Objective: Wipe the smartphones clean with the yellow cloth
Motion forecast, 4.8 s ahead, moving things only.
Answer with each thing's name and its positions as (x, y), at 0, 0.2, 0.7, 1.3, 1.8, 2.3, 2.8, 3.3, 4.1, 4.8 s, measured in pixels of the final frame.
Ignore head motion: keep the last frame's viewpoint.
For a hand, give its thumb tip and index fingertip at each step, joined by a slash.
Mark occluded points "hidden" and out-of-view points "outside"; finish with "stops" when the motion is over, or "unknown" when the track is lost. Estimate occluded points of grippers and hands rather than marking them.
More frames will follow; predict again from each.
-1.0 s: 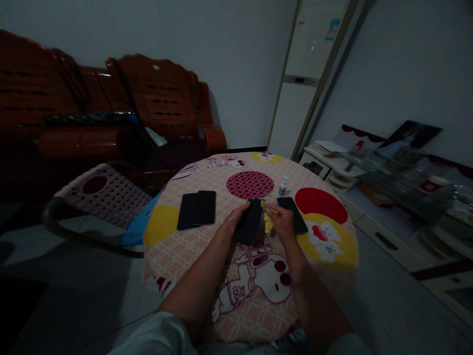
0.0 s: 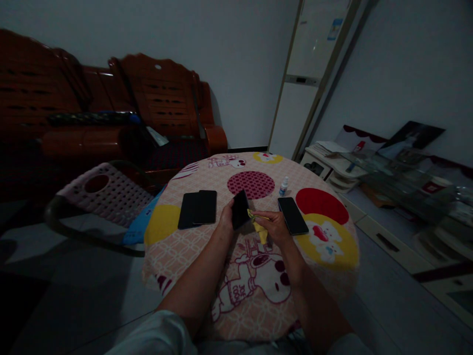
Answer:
yellow cloth: (259, 229) (259, 231) (249, 237) (248, 238) (246, 239) (249, 235) (244, 231) (244, 231) (243, 230) (247, 228)
left hand: (237, 201)/(246, 199) (236, 201)/(245, 199) (234, 201)/(241, 197) stops
right hand: (256, 220)/(252, 214) (255, 222)/(251, 215) (244, 228)/(239, 221) (242, 230)/(236, 224) (240, 230)/(234, 224) (248, 227)/(239, 221) (246, 229)/(236, 224) (245, 229)/(235, 224) (245, 230)/(235, 224) (249, 226)/(239, 220)

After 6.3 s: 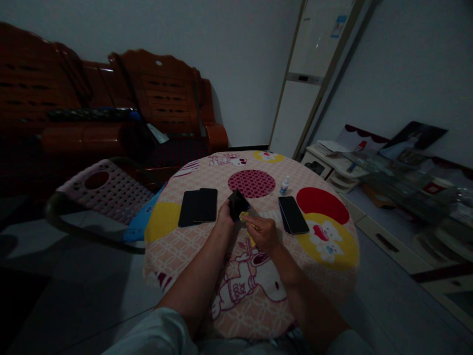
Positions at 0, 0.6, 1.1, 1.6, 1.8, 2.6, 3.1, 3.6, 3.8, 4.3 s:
yellow cloth: (248, 228) (246, 228) (249, 226) (246, 228) (248, 228) (257, 227) (268, 221) (263, 225) stops
black smartphone: (238, 206) (239, 206) (237, 206) (238, 206) (238, 206) (239, 206) (244, 212) stops
left hand: (232, 199)/(239, 195) (232, 199)/(239, 194) (232, 200)/(239, 196) (231, 201)/(239, 196) (231, 201)/(239, 196) (235, 197)/(243, 197) (246, 198)/(251, 204) stops
right hand: (248, 225)/(239, 218) (248, 226)/(238, 219) (251, 222)/(242, 215) (249, 225)/(239, 218) (249, 225)/(240, 217) (257, 219)/(251, 211) (268, 210)/(264, 204) (261, 214)/(257, 207) stops

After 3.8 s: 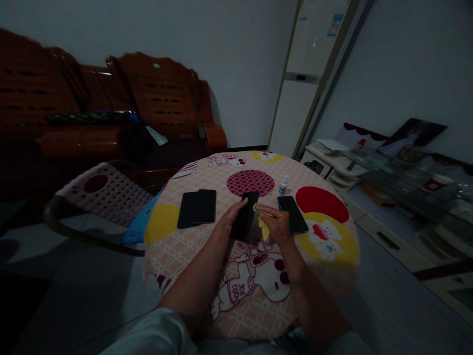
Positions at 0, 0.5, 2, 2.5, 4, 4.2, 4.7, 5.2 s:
yellow cloth: (262, 225) (261, 225) (264, 220) (261, 223) (264, 218) (263, 219) (254, 227) (265, 214)
black smartphone: (245, 215) (244, 215) (245, 219) (244, 217) (249, 213) (249, 214) (250, 214) (254, 218)
left hand: (249, 201)/(254, 205) (248, 200)/(253, 205) (251, 203)/(254, 205) (249, 201)/(254, 206) (241, 196)/(252, 199) (243, 197)/(254, 200) (246, 198)/(263, 204) (251, 200)/(264, 207)
right hand: (260, 215)/(256, 207) (259, 215)/(255, 208) (264, 211)/(261, 203) (261, 213)/(257, 206) (264, 211)/(261, 204) (263, 211)/(260, 204) (251, 221)/(245, 215) (267, 210)/(263, 204)

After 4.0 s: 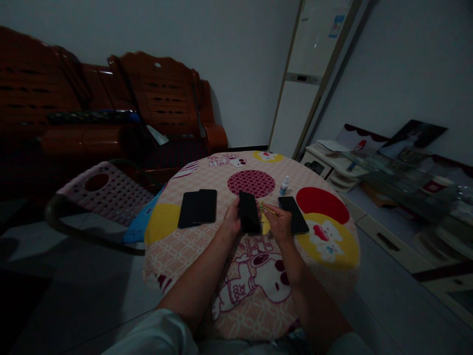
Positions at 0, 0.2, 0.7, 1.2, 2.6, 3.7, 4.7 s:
yellow cloth: (265, 218) (264, 219) (254, 227) (265, 214) (258, 214) (258, 213) (264, 219)
black smartphone: (249, 213) (250, 214) (251, 214) (254, 218) (251, 216) (249, 213) (240, 206)
left hand: (242, 196)/(253, 199) (243, 197)/(254, 200) (247, 198)/(264, 204) (251, 200)/(265, 207) (249, 199)/(266, 206) (245, 195)/(265, 201) (227, 192)/(245, 190)
right hand: (265, 211)/(261, 204) (264, 211)/(260, 205) (252, 221)/(246, 215) (267, 211)/(263, 204) (258, 221)/(251, 211) (262, 213)/(257, 203) (267, 211)/(263, 206)

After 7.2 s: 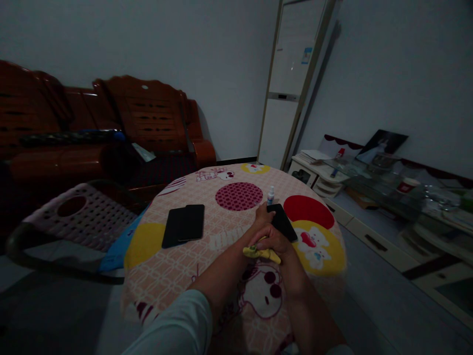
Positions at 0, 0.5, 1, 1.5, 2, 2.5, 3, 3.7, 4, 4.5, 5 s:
yellow cloth: (262, 254) (263, 253) (259, 229) (250, 236) (251, 235) (253, 233) (246, 235) (257, 226) (252, 230) (259, 223) (250, 226)
black smartphone: (193, 222) (193, 222) (193, 222) (195, 220) (221, 225) (233, 216) (243, 222) (245, 240) (246, 234) (243, 235) (238, 229)
left hand: (276, 212)/(273, 206) (276, 215)/(274, 202) (221, 206)/(216, 197) (206, 220)/(193, 207) (226, 218)/(224, 218) (226, 205)/(241, 207) (234, 205)/(252, 212) (250, 215)/(263, 229) (246, 213)/(258, 227) (247, 215)/(259, 225) (236, 209)/(251, 221)
right hand: (258, 249)/(251, 245) (260, 244)/(255, 243) (257, 222)/(255, 215) (247, 229)/(245, 225) (249, 228)/(246, 224) (251, 226)/(249, 222) (246, 228)/(241, 222) (260, 220)/(258, 213) (253, 224)/(250, 216) (262, 219)/(260, 212) (250, 226)/(246, 219)

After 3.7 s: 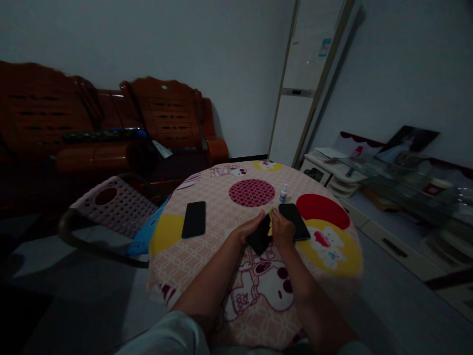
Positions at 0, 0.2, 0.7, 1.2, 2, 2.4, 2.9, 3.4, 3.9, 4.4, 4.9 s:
yellow cloth: (271, 222) (265, 226) (272, 220) (263, 222) (267, 225) (263, 227) (266, 224) (262, 228) (268, 222) (261, 229) (264, 226)
black smartphone: (261, 234) (262, 229) (259, 229) (254, 223) (253, 223) (251, 220) (251, 220) (251, 220) (256, 224) (254, 226) (256, 230)
left hand: (264, 210)/(276, 225) (260, 209)/(271, 223) (261, 211)/(272, 222) (250, 204)/(265, 217) (249, 205)/(264, 218) (246, 202)/(259, 214) (245, 203)/(260, 213) (244, 202)/(259, 211) (252, 205)/(266, 212) (252, 205)/(266, 213) (256, 207)/(269, 219)
right hand: (274, 216)/(271, 209) (266, 220)/(263, 212) (275, 216)/(273, 208) (264, 222)/(259, 215) (268, 219)/(264, 212) (263, 223)/(258, 216) (267, 220)/(262, 213) (262, 223)/(257, 216) (271, 219)/(266, 212) (261, 224)/(255, 217) (265, 222)/(260, 213)

